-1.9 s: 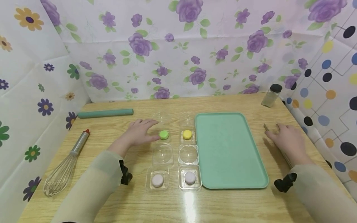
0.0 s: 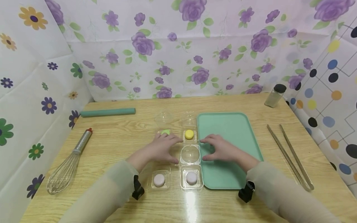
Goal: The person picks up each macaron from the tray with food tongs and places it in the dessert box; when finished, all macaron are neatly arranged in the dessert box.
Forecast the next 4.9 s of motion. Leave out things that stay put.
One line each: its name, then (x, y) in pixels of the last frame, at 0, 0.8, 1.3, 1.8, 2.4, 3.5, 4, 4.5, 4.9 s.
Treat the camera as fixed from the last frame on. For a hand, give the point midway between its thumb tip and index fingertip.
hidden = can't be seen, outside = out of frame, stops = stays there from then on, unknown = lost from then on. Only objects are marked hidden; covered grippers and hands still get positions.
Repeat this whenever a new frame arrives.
clear plastic dome lid: (190, 154) (190, 153) (190, 152) (190, 147) (190, 143) (189, 141) (188, 142) (189, 143) (190, 146)
left hand: (179, 150) (180, 150) (180, 149) (180, 143) (180, 141) (179, 140) (181, 143) (183, 149) (183, 146)
right hand: (198, 149) (196, 152) (196, 151) (196, 144) (195, 140) (194, 136) (192, 136) (194, 138) (193, 144)

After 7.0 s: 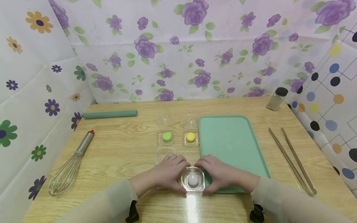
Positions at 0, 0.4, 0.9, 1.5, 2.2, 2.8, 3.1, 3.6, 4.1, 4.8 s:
clear plastic dome lid: (165, 154) (165, 154) (165, 154) (165, 154) (166, 152) (164, 150) (164, 147) (164, 146) (165, 145) (165, 157)
left hand: (186, 177) (186, 177) (174, 164) (153, 151) (157, 150) (159, 149) (158, 147) (159, 146) (159, 150) (159, 155)
right hand: (196, 177) (196, 177) (191, 161) (175, 154) (171, 150) (170, 146) (169, 144) (170, 138) (169, 141) (167, 156)

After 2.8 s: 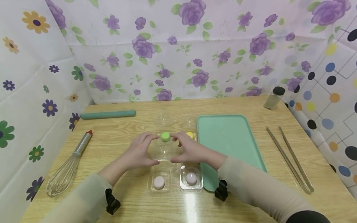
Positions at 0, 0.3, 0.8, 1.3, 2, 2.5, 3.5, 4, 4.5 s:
clear plastic dome lid: (163, 150) (162, 147) (162, 145) (163, 145) (164, 156) (162, 167) (160, 178) stops
left hand: (157, 149) (156, 147) (157, 146) (158, 149) (158, 155) (157, 167) (155, 177) stops
right hand: (168, 146) (168, 143) (168, 137) (167, 141) (165, 155) (166, 165) (164, 176) stops

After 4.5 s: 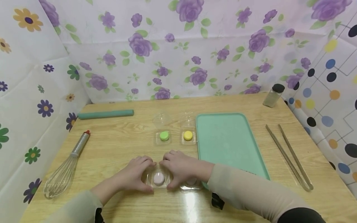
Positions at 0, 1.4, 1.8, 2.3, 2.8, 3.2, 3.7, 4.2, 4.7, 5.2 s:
clear plastic dome lid: (187, 120) (187, 120) (187, 120) (189, 121) (189, 118) (187, 121) (188, 131) (188, 137) (188, 134) (188, 137)
left hand: (154, 176) (172, 132) (179, 124) (182, 123) (183, 120) (180, 122) (178, 134) (180, 136) (180, 135) (181, 138)
right hand: (162, 174) (191, 128) (195, 121) (192, 119) (192, 116) (192, 119) (195, 132) (195, 137) (194, 129) (192, 131)

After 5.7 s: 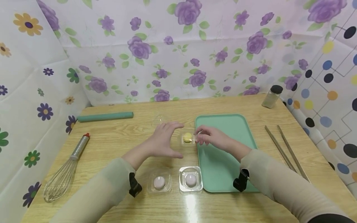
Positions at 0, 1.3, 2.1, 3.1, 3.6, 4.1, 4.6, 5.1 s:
left hand: (181, 139) (182, 135) (182, 135) (165, 135) (158, 137) (153, 124) (153, 122) (156, 120)
right hand: (193, 135) (191, 135) (191, 135) (191, 132) (182, 129) (172, 120) (167, 118) (165, 117)

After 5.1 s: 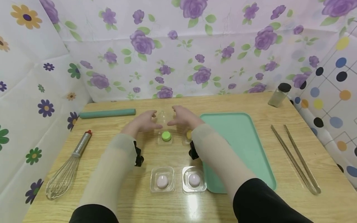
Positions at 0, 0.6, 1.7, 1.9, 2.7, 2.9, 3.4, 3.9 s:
clear plastic dome lid: (164, 118) (174, 119) (177, 129) (177, 130) (177, 130) (177, 130) (174, 126) (168, 129)
left hand: (158, 118) (167, 122) (171, 128) (170, 127) (171, 128) (171, 130) (168, 126) (163, 129)
right hand: (168, 115) (176, 114) (182, 127) (181, 125) (180, 120) (180, 121) (178, 123) (169, 128)

